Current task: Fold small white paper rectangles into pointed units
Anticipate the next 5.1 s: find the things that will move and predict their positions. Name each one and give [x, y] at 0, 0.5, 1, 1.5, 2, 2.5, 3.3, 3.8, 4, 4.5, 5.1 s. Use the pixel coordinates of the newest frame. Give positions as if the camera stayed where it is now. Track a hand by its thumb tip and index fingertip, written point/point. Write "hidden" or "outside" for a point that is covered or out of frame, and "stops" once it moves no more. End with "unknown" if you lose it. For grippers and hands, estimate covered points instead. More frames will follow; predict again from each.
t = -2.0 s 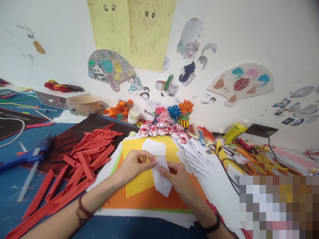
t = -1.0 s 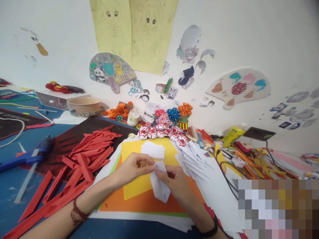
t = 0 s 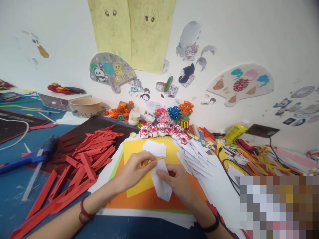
white paper folded into a pointed unit: [162, 181] [165, 176] [163, 180] [165, 153] [158, 158] [163, 158] [166, 154] [164, 155] [166, 155] [167, 158] [169, 159]
left hand: [157, 161]/[156, 168] [158, 163]/[150, 174] [159, 164]/[155, 170] [153, 154]/[151, 157] [161, 169]/[160, 172] [152, 164]/[157, 154] [159, 164]/[156, 151] [158, 162]/[156, 165] [159, 162]/[158, 166] [157, 162]/[157, 166] [159, 162]/[157, 168]
right hand: [157, 170]/[163, 180] [161, 165]/[162, 176] [158, 171]/[163, 180] [157, 165]/[156, 164] [161, 162]/[163, 168] [163, 163]/[164, 170] [161, 165]/[160, 165] [158, 167]/[157, 166] [160, 165]/[158, 167] [158, 167]/[157, 171] [160, 166]/[157, 166]

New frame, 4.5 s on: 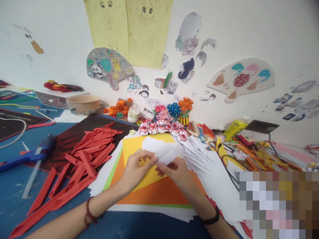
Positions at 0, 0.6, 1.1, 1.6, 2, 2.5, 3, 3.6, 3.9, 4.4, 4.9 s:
white paper folded into a pointed unit: [166, 154] [169, 155] [166, 157] [170, 153] [170, 154] [160, 166] [157, 172] stops
left hand: [157, 158]/[157, 162] [159, 158]/[157, 164] [158, 156]/[156, 166] [160, 161]/[156, 170] [158, 159]/[155, 168] [150, 164]/[145, 167] [151, 168]/[150, 167] [151, 164]/[151, 165] [150, 164]/[151, 167] [148, 165]/[156, 168] [152, 172]/[150, 175]
right hand: [158, 163]/[157, 167] [160, 162]/[156, 162] [160, 165]/[158, 169] [162, 162]/[161, 169] [161, 160]/[160, 165] [168, 159]/[169, 161] [164, 166]/[163, 164] [165, 168]/[164, 167] [165, 168]/[162, 167] [166, 165]/[161, 169] [166, 169]/[161, 173]

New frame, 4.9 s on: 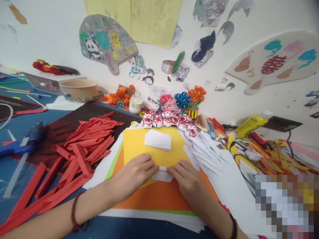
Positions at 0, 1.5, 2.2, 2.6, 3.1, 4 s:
white paper folded into a pointed unit: [162, 174] [162, 175] [171, 155] [162, 170] stops
left hand: [157, 173]/[155, 175] [156, 166]/[153, 166] [163, 163]/[156, 166] [153, 168]/[151, 167] [156, 168]/[154, 166] [157, 165]/[156, 170]
right hand: [174, 170]/[168, 174] [180, 174]/[169, 175] [169, 163]/[167, 162] [169, 170]/[172, 173] [168, 170]/[169, 167] [172, 167]/[171, 172]

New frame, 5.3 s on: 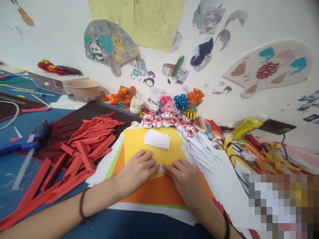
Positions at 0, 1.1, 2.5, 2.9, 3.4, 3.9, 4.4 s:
white paper folded into a pointed unit: [160, 169] [161, 168] [160, 172] [161, 166] [164, 170] [163, 173] [202, 151]
left hand: [156, 167]/[154, 171] [156, 164]/[154, 164] [154, 172]/[148, 174] [156, 164]/[151, 166] [159, 169]/[156, 171] [156, 166]/[157, 172] [153, 151]/[157, 151]
right hand: [166, 167]/[164, 169] [166, 168]/[166, 168] [170, 172]/[169, 176] [172, 167]/[170, 171] [171, 171]/[168, 175] [169, 172]/[169, 179] [208, 151]/[204, 147]

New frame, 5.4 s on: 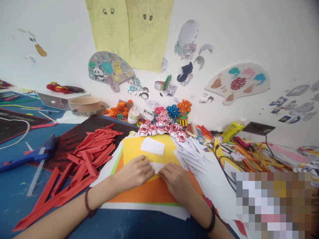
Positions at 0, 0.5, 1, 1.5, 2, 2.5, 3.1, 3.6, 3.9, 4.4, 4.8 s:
small white paper rectangle: [157, 168] [156, 170] [160, 174] [162, 170] [156, 168] [157, 171] [154, 178] stops
left hand: [154, 172]/[150, 174] [153, 168]/[151, 168] [151, 174]/[153, 178] [153, 172]/[153, 175] [153, 164]/[153, 155] [157, 164]/[153, 166] [159, 164]/[146, 170] [158, 166]/[144, 172] [158, 166]/[144, 172] [159, 166]/[145, 172] [155, 159]/[148, 171]
right hand: [162, 171]/[160, 177] [160, 171]/[157, 166] [156, 175]/[157, 165] [160, 175]/[160, 158] [159, 171]/[159, 160] [157, 173]/[156, 171] [154, 175]/[155, 179] [154, 174]/[156, 184] stops

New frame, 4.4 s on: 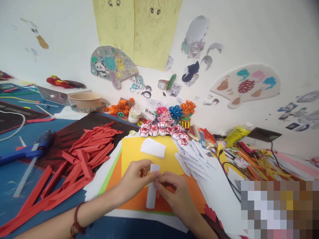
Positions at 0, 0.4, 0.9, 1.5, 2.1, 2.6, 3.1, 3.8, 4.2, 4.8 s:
small white paper rectangle: [153, 186] [155, 186] [156, 185] [160, 184] [163, 177] [165, 172] [169, 169] [161, 181] [151, 176] [152, 183]
left hand: [160, 170]/[144, 177] [156, 162]/[148, 175] [157, 166]/[149, 181] [159, 173]/[151, 186] [161, 178]/[150, 190] [162, 177]/[153, 191] [163, 176]/[157, 191] [163, 169]/[159, 171] [150, 163]/[148, 169] [148, 167]/[145, 173]
right hand: [155, 180]/[156, 192] [156, 181]/[157, 192] [158, 179]/[157, 187] [160, 177]/[160, 186] [164, 172]/[164, 181] [168, 167]/[167, 177] [173, 164]/[167, 174] [157, 179]/[157, 179] [161, 173]/[161, 185] [159, 181]/[155, 178]

